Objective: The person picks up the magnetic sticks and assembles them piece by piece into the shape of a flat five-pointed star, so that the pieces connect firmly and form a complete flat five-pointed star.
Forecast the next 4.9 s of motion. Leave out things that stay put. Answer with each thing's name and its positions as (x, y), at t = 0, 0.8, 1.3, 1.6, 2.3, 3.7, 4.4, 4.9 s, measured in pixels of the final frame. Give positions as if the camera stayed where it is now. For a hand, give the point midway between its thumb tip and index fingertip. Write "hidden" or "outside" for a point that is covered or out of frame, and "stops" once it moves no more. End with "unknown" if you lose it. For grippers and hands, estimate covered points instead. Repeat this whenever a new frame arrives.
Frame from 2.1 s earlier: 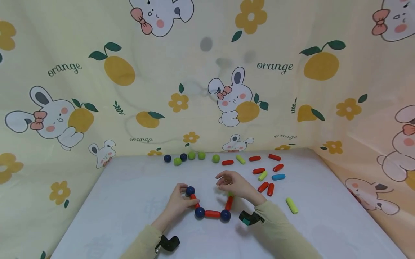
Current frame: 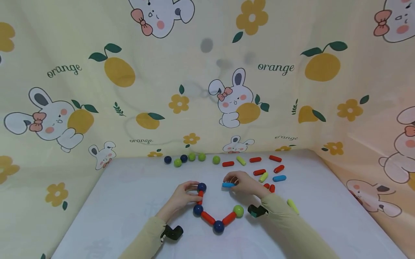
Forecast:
magnetic stick and ball assembly: (209, 218) (207, 222) (208, 224) (208, 224) (209, 224) (224, 209) stops
dark blue magnetic ball: (202, 188) (205, 190) (202, 191) (201, 192) (197, 192) (201, 210) stops
light blue magnetic stick: (228, 185) (214, 187) (212, 188) (210, 188) (207, 187) (198, 198) stops
right hand: (230, 185) (217, 186) (222, 182) (234, 196) (239, 211) (240, 179) (227, 185) (207, 204)

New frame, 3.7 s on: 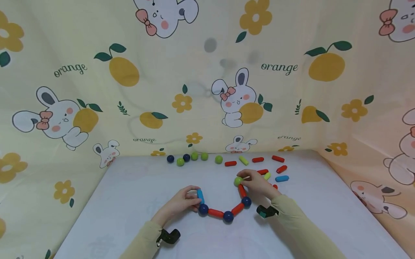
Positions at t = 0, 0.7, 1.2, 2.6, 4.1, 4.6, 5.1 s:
green magnetic ball: (180, 162) (180, 162) (180, 162) (180, 162) (188, 175) (194, 185) (197, 186)
left hand: (205, 194) (204, 192) (203, 191) (180, 154) (194, 172) (199, 181) (202, 184)
right hand: (243, 179) (229, 185) (209, 203) stops

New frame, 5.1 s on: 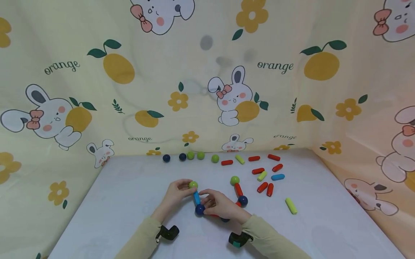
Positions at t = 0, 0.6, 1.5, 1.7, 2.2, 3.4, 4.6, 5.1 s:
dark blue magnetic ball: (200, 209) (200, 209) (196, 206) (194, 203) (192, 198) (191, 198) (193, 197) (195, 195)
light blue magnetic stick: (196, 198) (197, 196) (196, 192) (197, 190) (197, 186) (197, 186) (200, 184) (203, 183)
green magnetic ball: (193, 186) (195, 186) (197, 183) (198, 181) (199, 178) (199, 178) (203, 177) (208, 177)
red magnetic stick: (270, 189) (270, 189) (270, 189) (270, 189) (270, 189) (270, 190) (259, 182) (231, 178)
left hand: (198, 183) (200, 189) (201, 187) (201, 184) (201, 181) (201, 180) (204, 180) (208, 179)
right hand: (205, 202) (230, 173) (242, 182) (246, 188) (253, 202) (273, 186) (263, 182) (235, 178)

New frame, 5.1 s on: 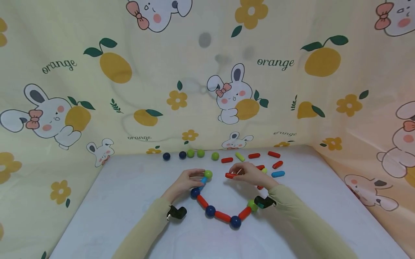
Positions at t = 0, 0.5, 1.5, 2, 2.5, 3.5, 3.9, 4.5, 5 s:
light blue magnetic stick: (204, 181) (206, 182) (202, 188) stops
green magnetic ball: (208, 175) (211, 177) (211, 178) (210, 178) (211, 178) (214, 182) (215, 183) (214, 182) (210, 181)
red magnetic stick: (231, 176) (219, 177) (221, 180) (221, 181) (221, 180) (225, 185) (225, 186) (224, 188) (219, 187)
left hand: (209, 177) (212, 177) (215, 177) (215, 177) (215, 177) (217, 179) (203, 182) (203, 193) (201, 195)
right hand: (235, 176) (225, 177) (253, 185) (258, 201) (249, 196) (239, 187) (240, 187) (238, 191) (232, 191)

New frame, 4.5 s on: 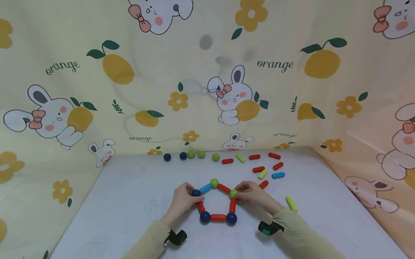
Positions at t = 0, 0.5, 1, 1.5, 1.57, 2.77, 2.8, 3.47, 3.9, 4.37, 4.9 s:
magnetic stick and ball assembly: (216, 201) (213, 203) (208, 199) (202, 190) stops
dark blue magnetic ball: (196, 194) (194, 196) (191, 192) (185, 185) stops
light blue magnetic stick: (206, 189) (203, 189) (200, 185) (193, 178) stops
green magnetic ball: (214, 183) (210, 182) (208, 178) (201, 172) stops
red magnetic stick: (224, 189) (219, 188) (215, 185) (208, 177) stops
red magnetic stick: (263, 185) (263, 185) (263, 185) (263, 185) (262, 185) (232, 184) (231, 184) (223, 185) stops
left hand: (203, 194) (202, 196) (199, 191) (191, 183) (191, 183) (188, 181) stops
right hand: (238, 192) (232, 192) (228, 189) (234, 178) (239, 178) (234, 183) (233, 184) (226, 184) (235, 182) (275, 183) (293, 196)

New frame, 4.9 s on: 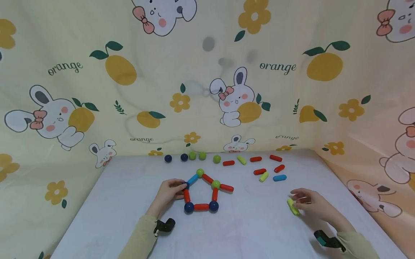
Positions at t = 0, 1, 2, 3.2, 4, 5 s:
magnetic stick and ball assembly: (201, 191) (201, 192) (201, 192) (201, 192) (201, 192) (212, 199)
dark blue magnetic ball: (185, 186) (186, 186) (186, 186) (186, 186) (185, 186) (202, 213)
light blue magnetic stick: (193, 180) (193, 179) (193, 180) (192, 180) (193, 179) (196, 203)
green magnetic ball: (200, 173) (200, 173) (200, 173) (200, 173) (200, 173) (191, 193)
red magnetic stick: (207, 178) (208, 179) (208, 179) (208, 179) (208, 179) (200, 188)
red magnetic stick: (227, 188) (226, 187) (227, 188) (226, 187) (227, 188) (216, 175)
lime green magnetic stick: (293, 207) (293, 208) (251, 193) (224, 203) (221, 203) (230, 181)
right hand: (294, 199) (294, 208) (253, 194) (228, 202) (222, 212) (239, 187)

